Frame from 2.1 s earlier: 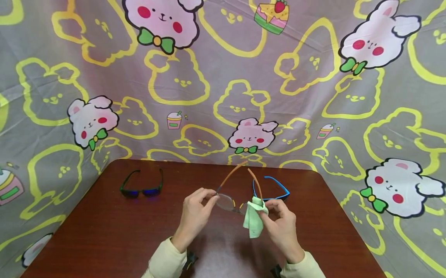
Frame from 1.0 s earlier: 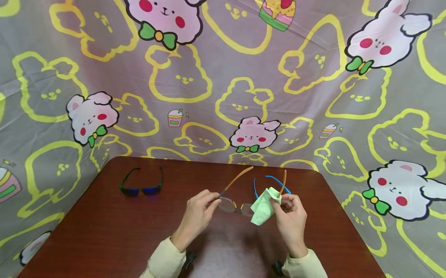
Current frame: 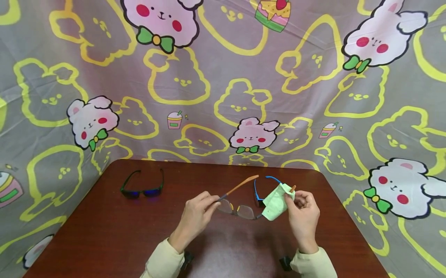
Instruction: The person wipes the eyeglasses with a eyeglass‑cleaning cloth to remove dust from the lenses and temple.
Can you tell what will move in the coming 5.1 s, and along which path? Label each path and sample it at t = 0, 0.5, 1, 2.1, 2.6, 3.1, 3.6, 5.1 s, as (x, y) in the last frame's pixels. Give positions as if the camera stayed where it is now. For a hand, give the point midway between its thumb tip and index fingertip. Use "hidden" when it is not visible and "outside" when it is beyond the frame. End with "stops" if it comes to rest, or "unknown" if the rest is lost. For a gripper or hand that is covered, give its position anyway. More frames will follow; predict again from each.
clear eyeglasses with orange temples: (235, 210) (234, 211) (235, 216) (229, 203) (233, 209) (234, 214) (233, 217) (225, 226)
light green cleaning cloth: (277, 201) (279, 201) (288, 199) (281, 203) (261, 207) (245, 212) (241, 209) (249, 210)
left hand: (220, 203) (220, 203) (221, 207) (212, 195) (224, 200) (233, 205) (233, 206) (228, 210)
right hand: (290, 195) (292, 194) (301, 194) (294, 198) (266, 199) (249, 201) (243, 199) (249, 207)

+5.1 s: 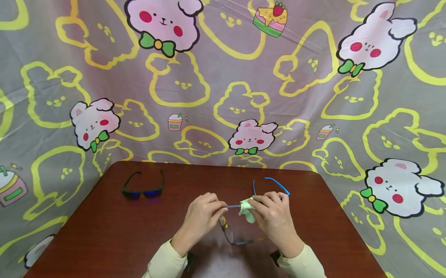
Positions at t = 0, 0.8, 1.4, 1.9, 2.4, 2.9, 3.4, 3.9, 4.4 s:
clear eyeglasses with orange temples: (224, 225) (223, 224) (222, 224) (221, 225) (220, 225) (219, 225) (219, 225) (213, 221) (200, 211)
light green cleaning cloth: (248, 209) (251, 207) (251, 207) (254, 208) (256, 209) (258, 209) (260, 209) (263, 209) (266, 210)
left hand: (227, 209) (225, 208) (223, 207) (222, 208) (221, 208) (220, 207) (219, 208) (211, 204) (190, 194)
right hand: (248, 206) (251, 203) (251, 203) (254, 204) (257, 204) (259, 204) (262, 204) (266, 204) (269, 204)

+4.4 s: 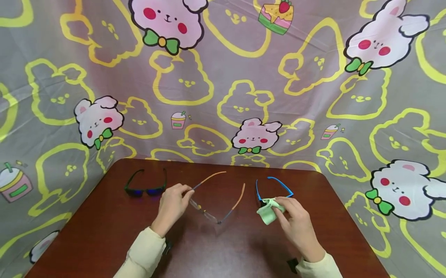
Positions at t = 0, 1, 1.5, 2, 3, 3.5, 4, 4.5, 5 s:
clear eyeglasses with orange temples: (202, 210) (192, 192) stops
blue-framed sunglasses: (275, 198) (275, 198) (275, 198) (275, 198) (273, 199) (264, 201) (259, 196) (256, 195) (260, 190)
light green cleaning cloth: (269, 210) (275, 213) (277, 219) (280, 217) (285, 218) (286, 216) (290, 213) stops
left hand: (193, 192) (174, 189) (173, 192) (201, 189) (257, 202) (249, 204) (252, 199) (249, 195) (237, 191)
right hand: (272, 204) (276, 214) (277, 216) (281, 216) (285, 216) (286, 213) (291, 206) (296, 204) (296, 207)

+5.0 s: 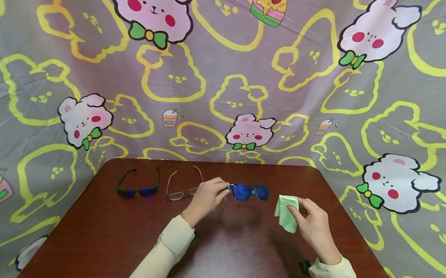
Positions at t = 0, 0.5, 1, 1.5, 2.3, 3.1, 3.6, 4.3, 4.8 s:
light green cleaning cloth: (286, 212) (284, 210) (274, 202) (262, 190) (257, 190) (261, 193) (260, 195) (251, 197) (249, 198)
left hand: (231, 190) (221, 191) (221, 197) (221, 196) (223, 196) (226, 196) (228, 197) stops
right hand: (290, 205) (286, 202) (276, 195) (267, 193) (259, 194) (255, 197) (252, 198) (246, 201) (242, 202)

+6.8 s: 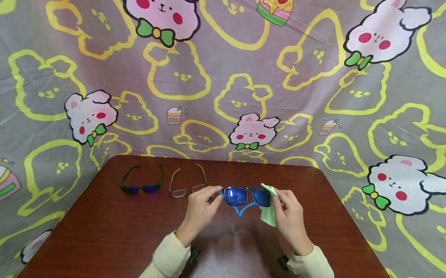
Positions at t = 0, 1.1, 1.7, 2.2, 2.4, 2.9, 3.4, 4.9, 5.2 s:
light green cleaning cloth: (270, 206) (273, 198) (272, 192) (274, 191) (276, 192) (274, 195) (266, 193) (260, 193) (258, 194)
right hand: (272, 194) (280, 192) (278, 194) (278, 195) (279, 193) (278, 197) (271, 198) (259, 199) (259, 199)

